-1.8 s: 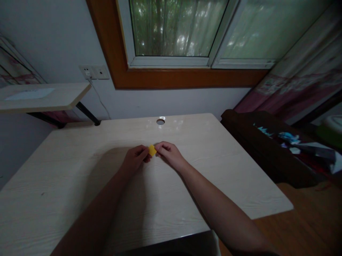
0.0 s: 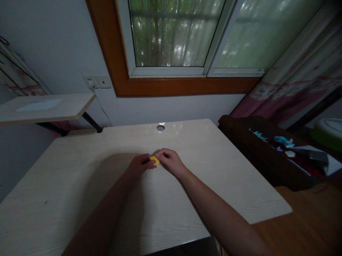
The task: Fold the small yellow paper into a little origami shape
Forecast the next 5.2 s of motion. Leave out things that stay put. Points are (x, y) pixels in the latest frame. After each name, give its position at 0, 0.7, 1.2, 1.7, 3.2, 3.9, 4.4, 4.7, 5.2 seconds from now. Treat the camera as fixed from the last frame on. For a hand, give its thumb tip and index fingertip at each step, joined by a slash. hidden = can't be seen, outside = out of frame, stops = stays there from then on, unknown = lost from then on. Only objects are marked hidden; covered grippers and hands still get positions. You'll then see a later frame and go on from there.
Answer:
small yellow paper: (155, 160) (153, 160) (153, 160) (153, 158) (152, 155) (152, 158) (153, 156) stops
left hand: (155, 162)/(154, 165) (154, 159)/(153, 162) (153, 158)/(154, 162) (150, 154)/(153, 160) (153, 157)/(154, 163) (152, 155)/(153, 160) (151, 154)/(151, 158) (154, 158)/(153, 162) (154, 159)/(153, 163)

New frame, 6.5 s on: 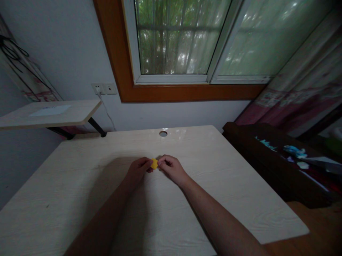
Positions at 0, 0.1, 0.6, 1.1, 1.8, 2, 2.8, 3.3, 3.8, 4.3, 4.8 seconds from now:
left hand: (153, 162)/(154, 165) (152, 161)/(153, 165) (151, 161)/(152, 164) (150, 160)/(147, 152) (154, 165)/(151, 161) stops
right hand: (158, 163)/(158, 166) (159, 163)/(158, 165) (160, 159)/(159, 162) (160, 158)/(160, 162) (160, 159)/(159, 163) (160, 160)/(159, 162) (156, 167)/(154, 159) (156, 168)/(156, 161) (155, 167)/(158, 162) (158, 162)/(158, 159) (160, 161)/(160, 156)

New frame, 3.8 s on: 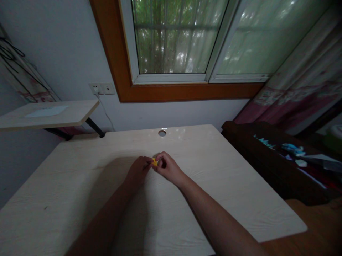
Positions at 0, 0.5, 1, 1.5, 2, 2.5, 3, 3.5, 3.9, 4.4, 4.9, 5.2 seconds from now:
left hand: (150, 165)/(152, 163) (151, 164)/(152, 163) (152, 165)/(151, 163) (153, 165)/(151, 166) (150, 161)/(147, 160) (149, 159)/(146, 159) (151, 161)/(147, 160) (153, 163)/(151, 161) stops
right hand: (154, 167)/(157, 162) (157, 162)/(157, 159) (158, 161)/(159, 156) (158, 161)/(158, 157) (157, 162)/(157, 159) (156, 164)/(157, 160) (157, 164)/(158, 159) stops

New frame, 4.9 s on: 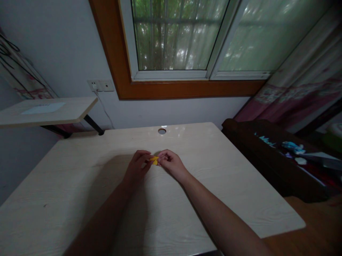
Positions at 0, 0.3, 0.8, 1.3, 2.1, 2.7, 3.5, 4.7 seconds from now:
right hand: (158, 160)/(158, 157) (158, 160)/(159, 157) (158, 160)/(159, 157) (157, 162)/(157, 159) (156, 162)/(156, 160) (157, 161)/(156, 159) (157, 162)/(155, 160) (158, 164)/(155, 163)

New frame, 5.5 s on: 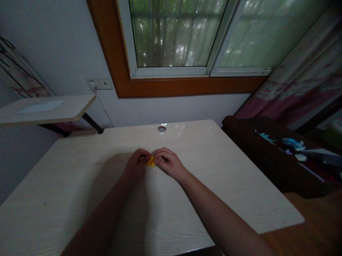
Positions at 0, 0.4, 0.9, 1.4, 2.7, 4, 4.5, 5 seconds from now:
small yellow paper: (151, 161) (151, 161) (150, 158) (150, 159) (145, 174) (148, 162) (151, 158) (145, 163)
left hand: (148, 157)/(149, 157) (148, 156)/(149, 158) (153, 161)/(152, 155) (152, 161)/(153, 157) (149, 158)/(151, 157) (140, 151)/(143, 150) (138, 151)/(141, 149) (138, 154)/(141, 152)

